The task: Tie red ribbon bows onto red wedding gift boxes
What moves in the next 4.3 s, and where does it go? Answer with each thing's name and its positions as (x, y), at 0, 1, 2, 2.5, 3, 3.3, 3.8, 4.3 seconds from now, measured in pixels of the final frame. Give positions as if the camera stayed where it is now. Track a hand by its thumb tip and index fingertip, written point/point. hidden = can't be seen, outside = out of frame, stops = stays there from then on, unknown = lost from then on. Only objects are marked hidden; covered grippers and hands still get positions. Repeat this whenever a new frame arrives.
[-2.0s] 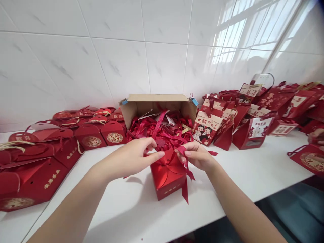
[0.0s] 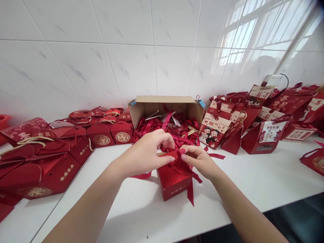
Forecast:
small red gift box with ribbon bow: (175, 177) (178, 171) (184, 176) (181, 179) (181, 177) stops
red satin ribbon: (177, 155) (178, 149) (186, 152) (186, 155) (182, 155) (183, 149) (180, 157) (180, 157)
left hand: (172, 156)/(171, 153) (170, 153)/(162, 148) (184, 156)/(172, 161) (190, 149)/(191, 154) (188, 145)/(183, 144) (181, 156)/(177, 152) (181, 159)/(176, 156) (177, 155)/(176, 155)
right hand: (180, 156)/(180, 158) (184, 150)/(184, 150) (185, 150)/(189, 150) (181, 160)/(181, 163) (181, 157)/(182, 159) (181, 158)/(189, 150) (181, 155)/(181, 153) (178, 160)/(179, 157)

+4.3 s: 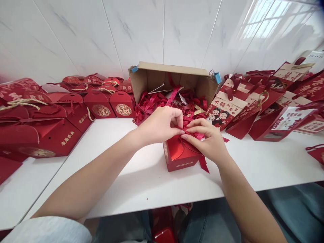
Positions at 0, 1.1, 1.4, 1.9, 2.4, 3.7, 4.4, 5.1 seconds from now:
small red gift box with ribbon bow: (181, 153) (168, 161) (164, 163) (164, 164) (164, 165) (163, 166) (166, 165) (166, 167)
red satin ribbon: (184, 134) (168, 140) (166, 143) (163, 145) (163, 148) (163, 152) (167, 154) (166, 151)
left hand: (181, 131)/(181, 131) (161, 138)/(166, 139) (159, 142)/(165, 143) (159, 142)/(165, 134) (157, 139)/(162, 129) (159, 145)/(158, 142) (151, 141)/(150, 137) (157, 139)/(162, 141)
right hand: (182, 136)/(182, 133) (178, 145)/(173, 142) (174, 143)/(166, 127) (178, 144)/(160, 148) (177, 148)/(158, 158) (174, 153)/(159, 163) (184, 153)/(166, 164) (182, 146)/(171, 146)

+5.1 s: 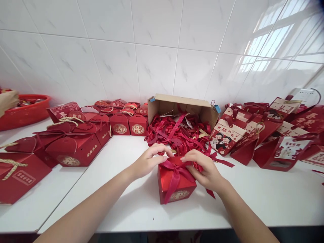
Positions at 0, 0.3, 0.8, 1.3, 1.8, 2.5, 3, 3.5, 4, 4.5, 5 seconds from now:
left hand: (170, 157)/(173, 160) (178, 166)/(179, 167) (179, 171)/(178, 170) (178, 171)/(178, 171) (172, 156)/(171, 160) (174, 165)/(169, 171) (176, 167)/(168, 168) (175, 162)/(168, 169) (180, 170)/(173, 171) (178, 172)/(165, 171) (178, 171)/(159, 168)
right hand: (190, 165)/(181, 164) (187, 162)/(183, 158) (186, 179)/(195, 187) (193, 191)/(199, 200) (197, 173)/(202, 174) (185, 167)/(187, 170) (186, 175)/(190, 176) (184, 161)/(195, 170) (180, 166)/(198, 171) (183, 162)/(196, 171) (181, 163)/(191, 174)

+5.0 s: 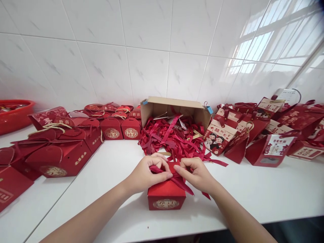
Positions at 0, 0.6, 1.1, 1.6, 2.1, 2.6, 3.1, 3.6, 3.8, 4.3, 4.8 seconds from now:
small red gift box with ribbon bow: (167, 191) (168, 190) (168, 187) (171, 184) (173, 183) (177, 180) (244, 159) (250, 176) stops
red satin ribbon: (173, 175) (175, 176) (174, 176) (171, 170) (169, 169) (174, 165) (244, 137) (257, 162) stops
red gable box with gold emblem: (91, 136) (91, 136) (91, 136) (91, 136) (91, 136) (91, 136) (91, 136) (91, 136) (91, 136) (86, 140) (88, 137)
left hand: (173, 175)/(153, 173) (172, 178)/(153, 174) (171, 178)/(153, 175) (161, 156)/(162, 169) (145, 142)/(153, 151) (155, 151)/(155, 153) (154, 148)/(154, 149) (154, 150)/(154, 150) (155, 152)/(155, 151) (90, 140)/(78, 134) (91, 141)/(74, 135)
right hand: (175, 167)/(186, 177) (179, 162)/(192, 173) (177, 163)/(190, 173) (179, 162)/(182, 165) (165, 177)/(167, 178) (173, 171)/(173, 174) (247, 142)/(250, 144) (287, 117)/(289, 118) (220, 141)/(220, 144) (157, 203)/(161, 184) (157, 204)/(161, 185)

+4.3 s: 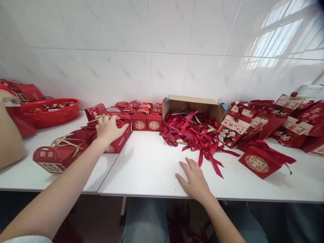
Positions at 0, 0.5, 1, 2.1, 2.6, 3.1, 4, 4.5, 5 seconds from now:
red gable box with gold emblem: (111, 140) (113, 138) (117, 140) (131, 127) (136, 127) stops
red gable box with gold emblem: (124, 126) (124, 125) (133, 129) (151, 127) stops
red gable box with red cord: (87, 137) (87, 137) (87, 137) (87, 137) (92, 140) (95, 140) (109, 143) (145, 149) (143, 146)
red box with round emblem and gold rope: (102, 121) (102, 121) (102, 121) (102, 121) (105, 126) (106, 127) (117, 125) stops
red box with square label and gold rope: (57, 157) (57, 157) (57, 157) (57, 157) (57, 157) (57, 157) (57, 157) (57, 157) (65, 158)
left hand: (130, 125)/(121, 121) (128, 127)/(114, 122) (130, 133)/(125, 123) (145, 136)/(137, 119) (95, 116)/(86, 113) (108, 127)/(95, 124) (125, 136)/(109, 121) (153, 138)/(143, 120) (74, 163)/(32, 145)

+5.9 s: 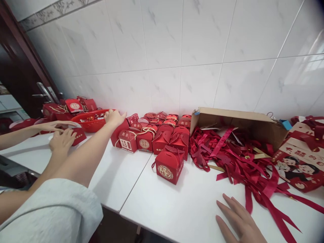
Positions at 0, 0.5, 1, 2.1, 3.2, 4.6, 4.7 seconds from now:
red floral gift bag: (123, 124) (132, 118) (133, 88) (233, 203) (208, 182) stops
plain red gift bag: (116, 130) (118, 122) (111, 103) (204, 163) (209, 149) stops
red strap handle with gold stud: hidden hidden hidden hidden (255, 103) (218, 120) (221, 120)
left hand: (127, 112)/(119, 114) (131, 112)/(127, 120) (126, 83)/(115, 75) (219, 149)/(235, 154) unknown

